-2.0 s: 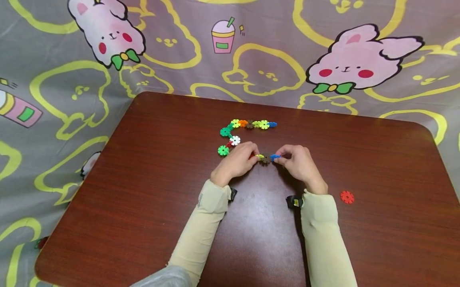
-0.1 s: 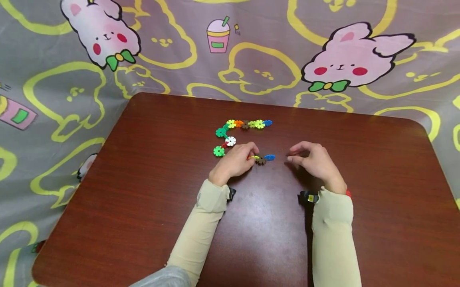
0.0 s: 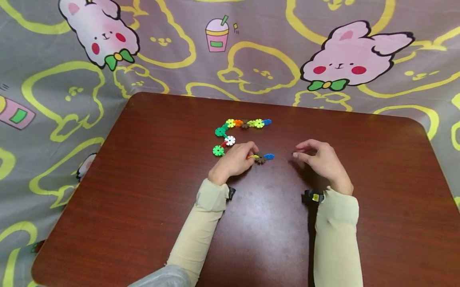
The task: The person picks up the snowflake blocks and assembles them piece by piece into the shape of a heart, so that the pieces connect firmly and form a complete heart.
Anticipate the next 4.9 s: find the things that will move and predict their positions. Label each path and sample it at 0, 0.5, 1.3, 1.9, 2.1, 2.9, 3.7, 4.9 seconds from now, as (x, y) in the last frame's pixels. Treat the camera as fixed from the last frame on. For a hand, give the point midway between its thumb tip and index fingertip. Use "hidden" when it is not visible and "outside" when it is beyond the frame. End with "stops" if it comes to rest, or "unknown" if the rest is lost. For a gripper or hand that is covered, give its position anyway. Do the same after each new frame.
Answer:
red snowflake block: (344, 192) (344, 192) (344, 192) (342, 189) (342, 189) (345, 185) (329, 172) (280, 157)
right hand: (295, 152) (331, 160) (344, 191) (342, 190) (342, 190) (346, 187) (333, 172) (283, 156)

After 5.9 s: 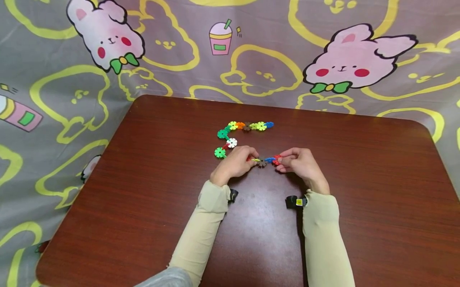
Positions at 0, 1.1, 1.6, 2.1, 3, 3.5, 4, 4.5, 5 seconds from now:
multicolored snowflake block chain: (232, 143) (228, 140) (228, 140) (245, 133) (253, 134) (255, 133) (254, 132) (255, 132) (259, 130)
blue snowflake block: (270, 160) (264, 161) (262, 161) (257, 167) (249, 169) (244, 167) (241, 166) (240, 162) (241, 157)
red snowflake block: (277, 160) (272, 163) (270, 163) (263, 174) (252, 177) (245, 176) (242, 175) (241, 171) (240, 166)
left hand: (258, 160) (252, 159) (249, 158) (247, 158) (236, 145) (236, 143) (241, 145) (239, 144) (241, 141)
right hand: (279, 158) (263, 125) (261, 132) (274, 152) (270, 165) (265, 159) (262, 162) (260, 165) (259, 165)

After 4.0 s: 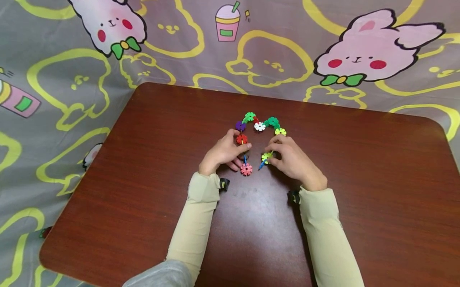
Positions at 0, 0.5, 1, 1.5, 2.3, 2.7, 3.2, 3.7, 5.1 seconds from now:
multicolored snowflake block chain: (259, 126) (261, 125) (265, 124) stops
blue snowflake block: (245, 160) (244, 156) (245, 151) (248, 148) (248, 145) (248, 145) hidden hidden (251, 146)
red snowflake block: (246, 170) (245, 166) (244, 160) (247, 156) (247, 153) (247, 153) (246, 152) (247, 152) (252, 155)
left hand: (246, 139) (243, 138) (246, 134) (248, 130) (249, 129) (248, 128) (247, 126) (247, 125) (248, 129)
right hand: (266, 156) (264, 160) (264, 160) (262, 156) (260, 152) (259, 152) (257, 151) (258, 151) (263, 154)

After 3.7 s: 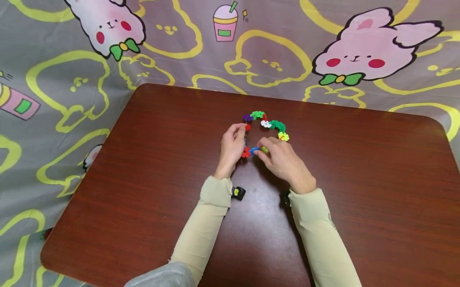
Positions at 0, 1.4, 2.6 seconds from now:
blue snowflake block: hidden (250, 146) (267, 161)
red snowflake block: (246, 152) (251, 155) (270, 170)
left hand: (246, 125) (247, 129) (260, 143)
right hand: (257, 151) (262, 154) (286, 157)

